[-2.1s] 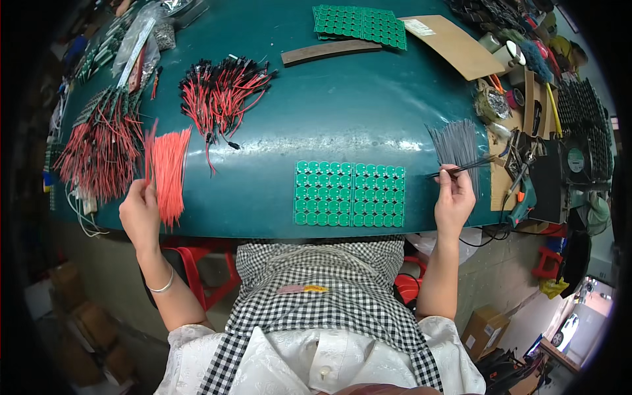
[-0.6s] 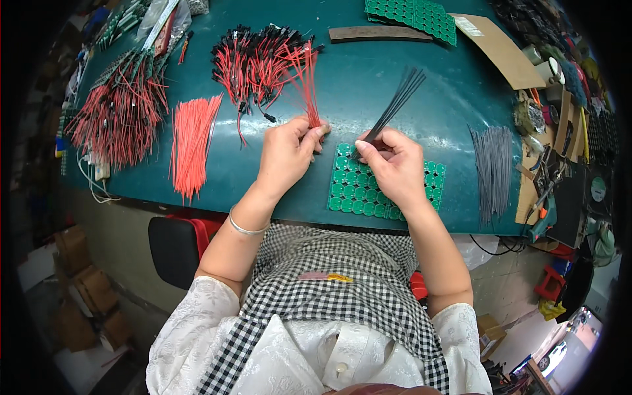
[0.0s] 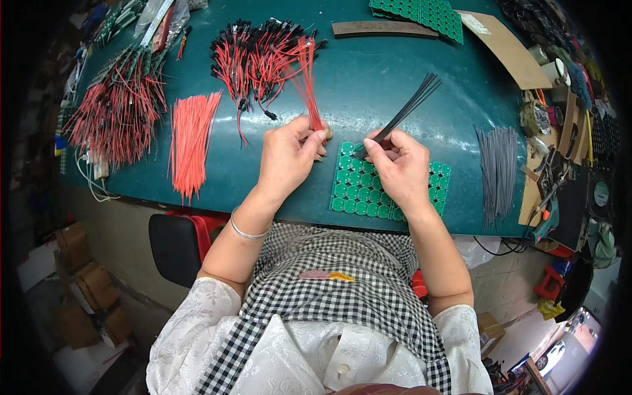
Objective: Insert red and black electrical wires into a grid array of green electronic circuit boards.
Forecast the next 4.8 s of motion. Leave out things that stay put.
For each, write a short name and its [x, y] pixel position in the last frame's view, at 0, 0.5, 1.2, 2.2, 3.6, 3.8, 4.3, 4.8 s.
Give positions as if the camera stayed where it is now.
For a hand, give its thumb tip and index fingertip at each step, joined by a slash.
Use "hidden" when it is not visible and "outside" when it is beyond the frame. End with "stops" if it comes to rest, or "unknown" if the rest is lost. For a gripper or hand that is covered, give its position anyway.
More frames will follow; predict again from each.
small bunch of red wires: [311, 99] [343, 112] [363, 114] [358, 111] [360, 118] [363, 111] [368, 115] [387, 124]
small bunch of black wires: [398, 117] [391, 116] [416, 130] [412, 123] [425, 132] [426, 131] [407, 118] [439, 138]
left hand: [324, 131]/[327, 128] [344, 146]/[345, 142] [347, 146]/[349, 138] [357, 150]/[354, 146] [366, 155]/[367, 151] [371, 152]/[368, 149] stops
right hand: [368, 142]/[370, 140] [370, 147]/[373, 136] [381, 151]/[382, 151] [383, 147]/[385, 146] [391, 152]/[393, 147] [390, 153]/[392, 148] [386, 150]/[391, 132] [402, 154]/[402, 149]

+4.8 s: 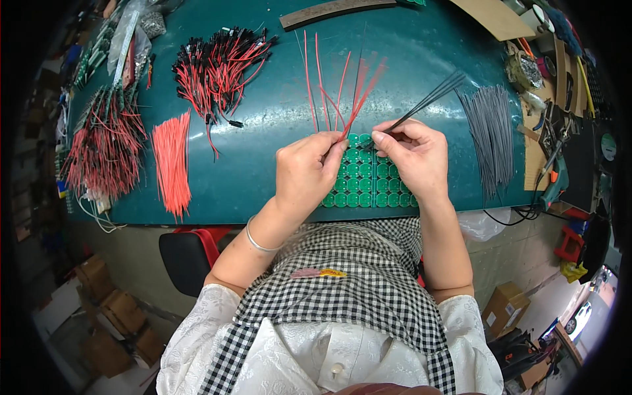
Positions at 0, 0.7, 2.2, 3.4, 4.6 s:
small bunch of red wires: [354, 107] [341, 108] [333, 103] [336, 105] [319, 108]
small bunch of black wires: [413, 111] [396, 108] [412, 111] [381, 98] [361, 98]
right hand: [375, 135]/[375, 130] [369, 138]/[371, 131] [378, 141]/[376, 136] [366, 137]/[366, 133] [360, 135]/[362, 128]

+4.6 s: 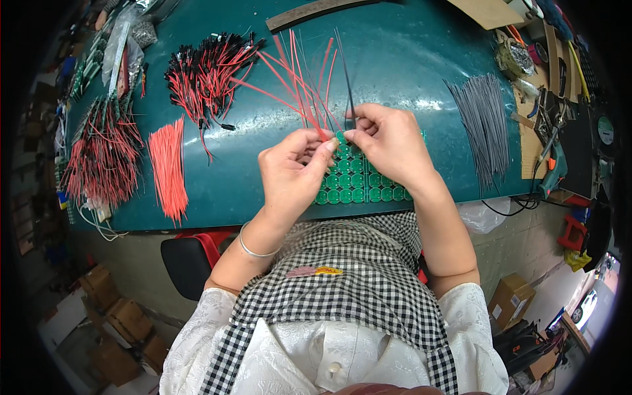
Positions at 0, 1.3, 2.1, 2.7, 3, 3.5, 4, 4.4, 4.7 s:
small bunch of red wires: [308, 107] [340, 102] [337, 110] [333, 132] [339, 139] [360, 129] [363, 129] stops
small bunch of black wires: [350, 94] [399, 93] [417, 108] [414, 97] [409, 100] [419, 96] stops
left hand: [332, 141]/[331, 138] [356, 137]/[352, 132] [370, 132]/[366, 128] stops
right hand: [351, 131]/[352, 124] [372, 130]/[377, 127] [386, 130]/[388, 126] [384, 132]/[385, 123] [389, 131]/[388, 108] [395, 133]/[394, 112] stops

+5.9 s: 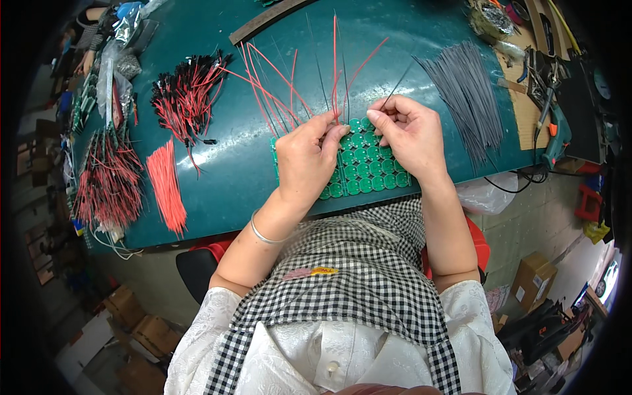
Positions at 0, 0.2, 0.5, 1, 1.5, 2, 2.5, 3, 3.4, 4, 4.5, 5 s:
small bunch of red wires: [335, 89] [330, 88] [351, 89] [350, 90] [351, 92] [350, 92] [343, 93] [361, 100] [368, 99] [358, 88] [353, 83] [361, 85]
small bunch of black wires: [394, 89] [393, 76] [388, 78] [386, 75] [381, 73] [383, 74] [364, 66] hidden hidden hidden hidden hidden
small bunch of black wires: hidden hidden hidden hidden hidden hidden hidden hidden [478, 127] [465, 105] [428, 89] [421, 91]
left hand: [344, 127]/[336, 116] [337, 125]/[334, 114] [355, 125]/[352, 121] [353, 122]/[349, 118] [354, 123]/[351, 119] [353, 124]/[352, 120] [353, 124]/[350, 121] [357, 123]/[354, 120] [356, 123]/[353, 116] [358, 124]/[354, 121] [369, 119]/[364, 118] [369, 121]/[364, 119]
right hand: [370, 114]/[370, 111] [371, 114]/[375, 111] [368, 114]/[374, 111] [366, 114]/[372, 111] [365, 114]/[371, 112] [366, 112]/[372, 111] [362, 115]/[366, 113] [467, 135]/[475, 121] [476, 140]/[482, 134] [450, 113]/[450, 115] [394, 112]/[394, 108] [386, 113]/[386, 109]

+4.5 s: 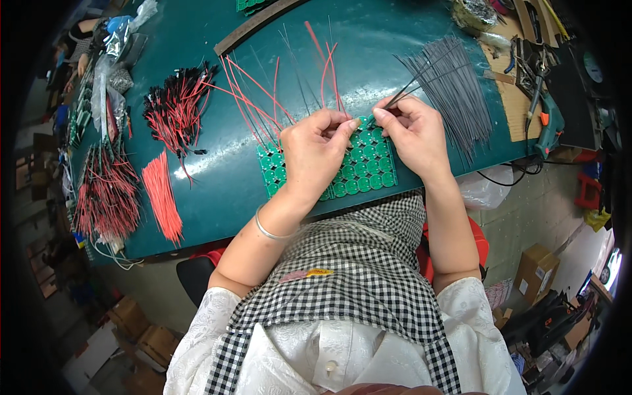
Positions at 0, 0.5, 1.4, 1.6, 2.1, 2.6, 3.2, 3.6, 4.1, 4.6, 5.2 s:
small bunch of black wires: [410, 87] [403, 89] [367, 78] [383, 89] [401, 91] [405, 82] [417, 96] [410, 95] [410, 84] [405, 85] [384, 81]
single red wire: hidden hidden hidden hidden [277, 100] [280, 90] [168, 94] [306, 147] [332, 92] [313, 108] [362, 96]
left hand: [352, 121]/[347, 120] [352, 123]/[347, 121] [329, 125]/[328, 115] [269, 137]/[266, 134] [234, 129]/[239, 121] [256, 137]/[282, 123] [189, 112]/[186, 108] [312, 155]/[313, 145] [344, 141]/[343, 137] [358, 128]/[354, 125] [365, 123]/[359, 121]
right hand: [376, 112]/[376, 109] [369, 114]/[369, 110] [366, 117]/[362, 92] [375, 113]/[373, 89] [388, 116]/[386, 98] [388, 117]/[385, 101] [386, 114]/[383, 112] [379, 118]/[378, 117] [379, 118]/[379, 115] [378, 118]/[378, 115] [377, 120]/[372, 104]

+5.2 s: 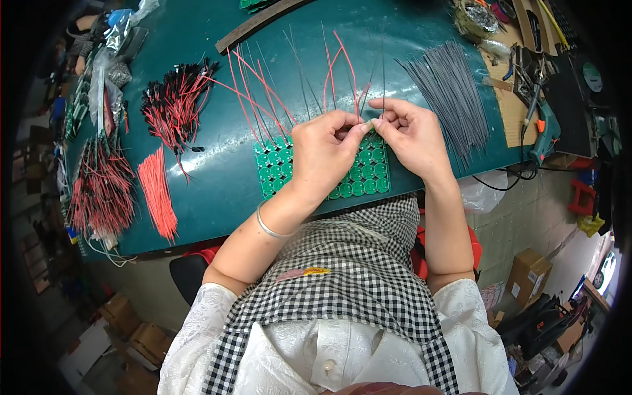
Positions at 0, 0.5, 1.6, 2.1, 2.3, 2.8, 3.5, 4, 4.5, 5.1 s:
small bunch of black wires: [383, 84] [402, 75] [362, 88] [389, 76] [400, 57] [420, 93] [424, 93] [423, 93] [422, 97] [379, 88]
single red wire: [361, 99] [361, 105] [356, 66] [342, 62] stops
single red wire: hidden hidden hidden hidden hidden [150, 197] [364, 72] [352, 81] [360, 89] [359, 90]
left hand: [364, 126]/[358, 123] [362, 124]/[356, 122] [358, 124]/[352, 100] [176, 170]/[171, 167] [163, 199]/[156, 204] [151, 205]/[148, 211] [363, 123]/[360, 117] [365, 111]/[362, 105] stops
right hand: [375, 122]/[371, 106] [381, 110]/[382, 105] [369, 110]/[368, 103] [384, 102]/[384, 90] [402, 98]/[406, 79] [396, 113]/[394, 110] [392, 116]/[392, 114] [390, 118]/[390, 118] [391, 119]/[391, 117] [386, 120]/[383, 111]

